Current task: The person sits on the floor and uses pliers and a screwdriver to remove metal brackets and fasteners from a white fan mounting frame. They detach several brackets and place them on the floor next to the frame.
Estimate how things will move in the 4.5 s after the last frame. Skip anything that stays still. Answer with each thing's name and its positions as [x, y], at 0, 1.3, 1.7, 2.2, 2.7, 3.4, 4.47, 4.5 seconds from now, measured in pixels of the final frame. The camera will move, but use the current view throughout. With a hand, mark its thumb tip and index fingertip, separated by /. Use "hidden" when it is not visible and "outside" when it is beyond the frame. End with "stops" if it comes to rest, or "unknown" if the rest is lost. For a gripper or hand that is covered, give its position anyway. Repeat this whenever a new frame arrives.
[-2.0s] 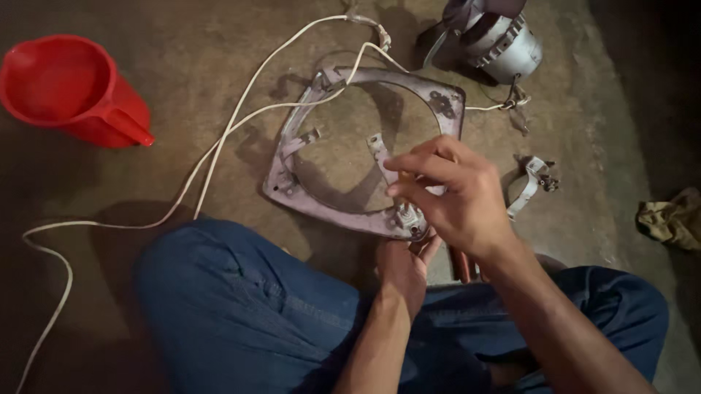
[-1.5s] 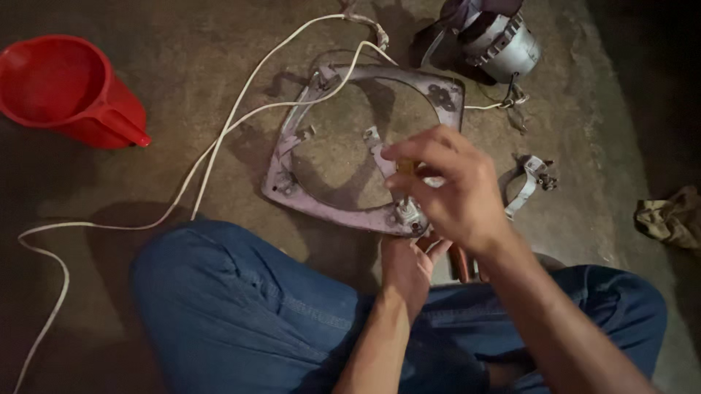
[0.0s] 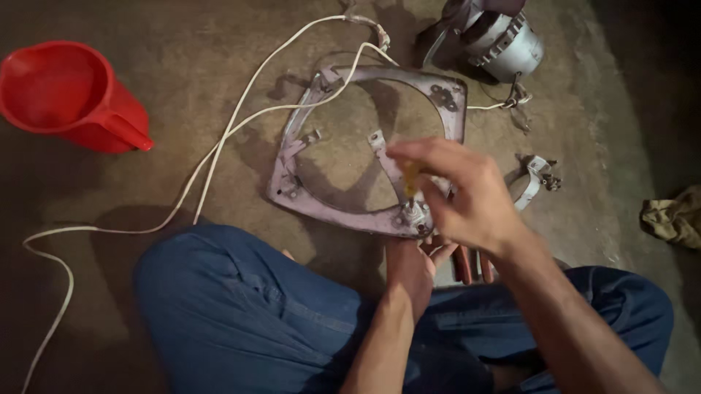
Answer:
left hand: [416, 218]/[423, 209] [403, 219]/[409, 208] [409, 220]/[410, 206] [408, 221]/[414, 211] [404, 217]/[414, 207] [411, 222]/[414, 211] stops
right hand: [417, 186]/[390, 153] [413, 176]/[391, 140] [412, 181]/[392, 161] [423, 186]/[396, 155] [405, 187]/[402, 152] [420, 179]/[409, 153] [400, 185]/[399, 156] [398, 184]/[400, 154]

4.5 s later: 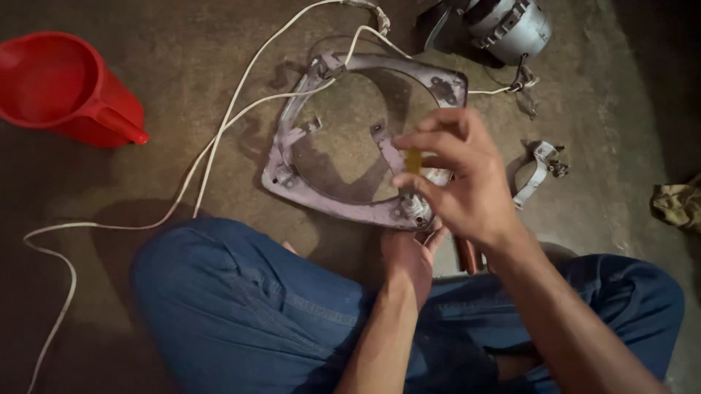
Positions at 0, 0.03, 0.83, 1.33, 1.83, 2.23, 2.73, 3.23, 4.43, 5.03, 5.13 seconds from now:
white metal fan mounting frame: [367, 140] [368, 140] [367, 140] [367, 140] [364, 142] [364, 142] [350, 137] [346, 136] [331, 131] [339, 135] [344, 137]
yellow screwdriver: [414, 167] [417, 165] [411, 172] [418, 173] [503, 249] hidden hidden hidden hidden hidden hidden
left hand: [412, 214]/[417, 202] [412, 214]/[417, 203] [417, 214]/[419, 202] [415, 214]/[420, 202] [410, 219]/[409, 202] [394, 219]/[405, 206] [387, 216]/[409, 200] [406, 230]/[402, 211] [370, 214]/[379, 202] [371, 215]/[388, 200] [370, 211]/[392, 199]
right hand: [401, 175]/[400, 144] [400, 173]/[401, 143] [426, 172]/[401, 147] [435, 164]/[416, 140] [406, 213]/[414, 205] [405, 214]/[412, 209] [386, 206]/[398, 199] [383, 208]/[391, 197] [378, 214]/[389, 200] stops

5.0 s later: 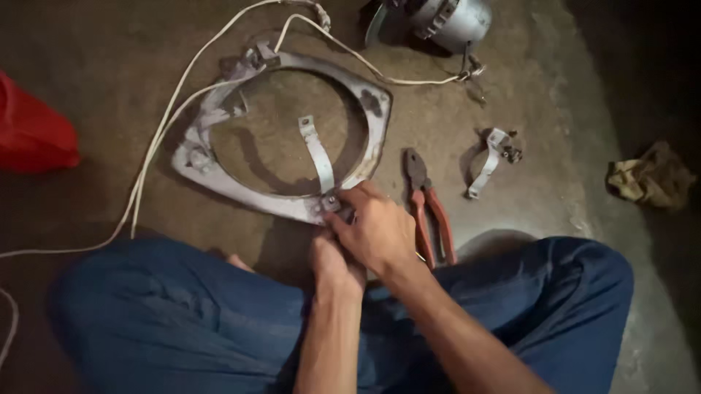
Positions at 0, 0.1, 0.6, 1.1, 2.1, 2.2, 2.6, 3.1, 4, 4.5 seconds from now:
white metal fan mounting frame: [285, 134] [291, 135] [295, 134] [280, 136] [281, 140] [282, 139] [285, 139] [301, 146] stops
yellow screwdriver: hidden hidden [406, 242] [405, 238] [402, 231] [410, 228] [441, 219] [480, 206] [487, 203] [487, 203]
left hand: [327, 213]/[345, 195] [325, 209]/[349, 194] [335, 216]/[352, 197] [314, 222]/[331, 202] [301, 238]/[315, 226] [304, 235]/[315, 224] [338, 229]/[340, 231] [398, 230]/[398, 219] [285, 202]/[271, 188] [309, 225]/[295, 219]
right hand: [326, 214]/[340, 194] [322, 212]/[337, 196] [325, 203]/[341, 206] [325, 205]/[333, 202] [318, 241]/[322, 220] [338, 234]/[337, 206] [489, 190]/[491, 164] [447, 203]/[447, 194] [517, 165]/[537, 143] [428, 233]/[441, 204]

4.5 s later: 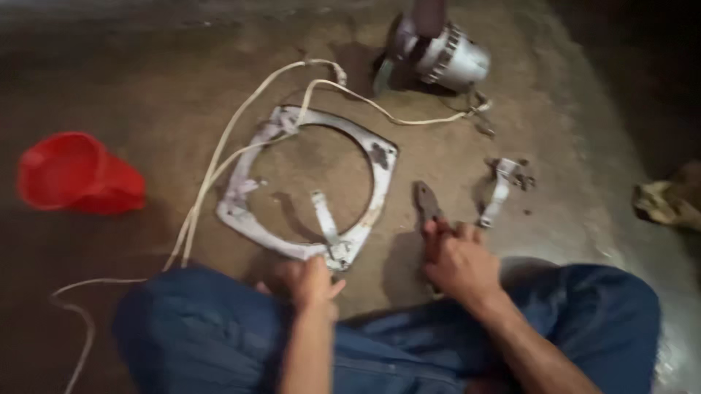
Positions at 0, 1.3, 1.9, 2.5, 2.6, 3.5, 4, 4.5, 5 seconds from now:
white metal fan mounting frame: [310, 186] [287, 180] [331, 178] [350, 175] [350, 174] [351, 170] [352, 146] [311, 144] [335, 184]
red-handled pliers: [433, 224] [364, 237] [389, 272] [403, 274] [403, 274] [406, 268] [409, 237] [441, 256] [417, 233]
left hand: [320, 257]/[309, 251] [268, 249]/[253, 218] [281, 244]/[289, 233] [307, 246]/[310, 235] [312, 242]/[312, 237] [311, 258]/[314, 203] [310, 221]/[318, 196] [228, 184]/[246, 164] [276, 253]/[274, 206]
right hand: [429, 262]/[440, 233] [426, 268]/[383, 226] [415, 306]/[410, 277] [431, 302]/[414, 285] [443, 305]/[418, 285] [424, 295]/[419, 283] [448, 275]/[446, 259] [447, 294]/[456, 289] [492, 326]/[492, 287]

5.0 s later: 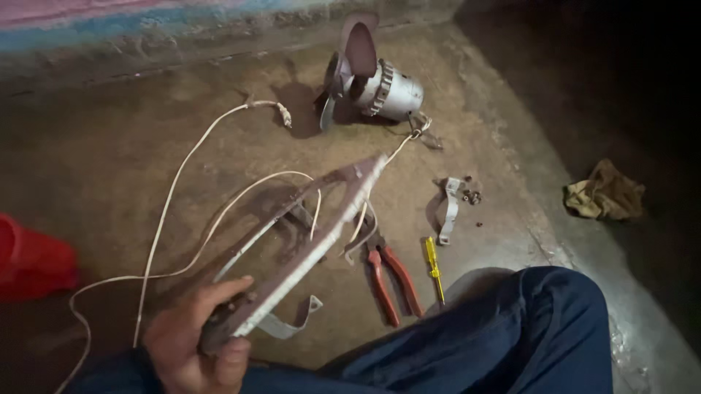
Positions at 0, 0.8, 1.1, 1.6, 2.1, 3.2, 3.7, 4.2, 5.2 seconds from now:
white metal fan mounting frame: [298, 246] [256, 263] [241, 257] [245, 210] [238, 202] [243, 179] [239, 173] [246, 175] [243, 192]
red-handled pliers: [387, 271] [379, 272] [423, 292] [304, 352] [314, 326] [338, 322] hidden hidden [352, 299]
left hand: [243, 332]/[237, 277] [184, 308]/[159, 282] [187, 317]/[185, 262] [138, 293]/[237, 247] [136, 283]/[249, 242] [171, 260]/[253, 222] [171, 250]/[250, 214] [200, 259]/[249, 204] [212, 276]/[260, 238]
right hand: [472, 356]/[465, 315] [378, 299]/[390, 269] [425, 328]/[415, 300] outside/[342, 393] [390, 363]/[348, 345] [382, 316]/[377, 335] unknown

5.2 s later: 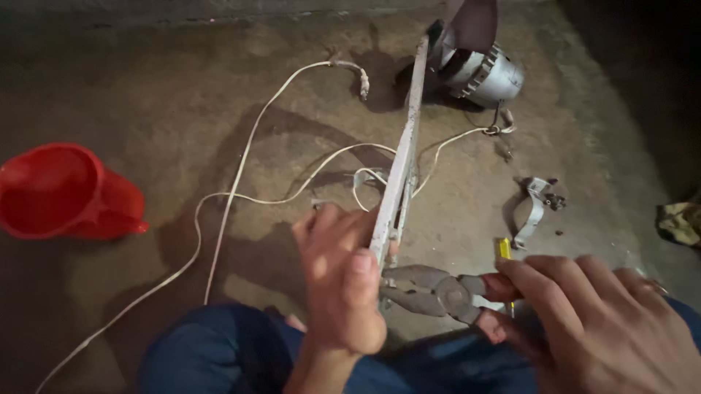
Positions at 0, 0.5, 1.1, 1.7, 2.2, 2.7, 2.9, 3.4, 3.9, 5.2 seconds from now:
white metal fan mounting frame: [403, 164] [414, 167] [416, 158] [406, 167] [400, 168] [406, 173] [411, 167] [404, 168] [405, 179] [402, 172]
red-handled pliers: [471, 299] [491, 308] [489, 312] [478, 323] [472, 297] [487, 309] [490, 315] [465, 312] [476, 307] [460, 313]
left hand: [369, 253]/[399, 217] [375, 256]/[407, 217] [377, 252]/[403, 231] [362, 251]/[397, 225] [363, 254]/[394, 211] [371, 259]/[399, 214] [369, 260]/[400, 216] [365, 261]/[394, 229] [367, 261]/[396, 224] [360, 258]/[389, 232]
right hand: [495, 330]/[513, 274] [631, 382]/[521, 343] [646, 370]/[497, 343] [496, 351]/[482, 348] [496, 333]/[504, 275] [646, 387]/[504, 338] [645, 371]/[501, 347] [508, 345]/[506, 315] [525, 344]/[498, 312] [493, 348]/[497, 324]

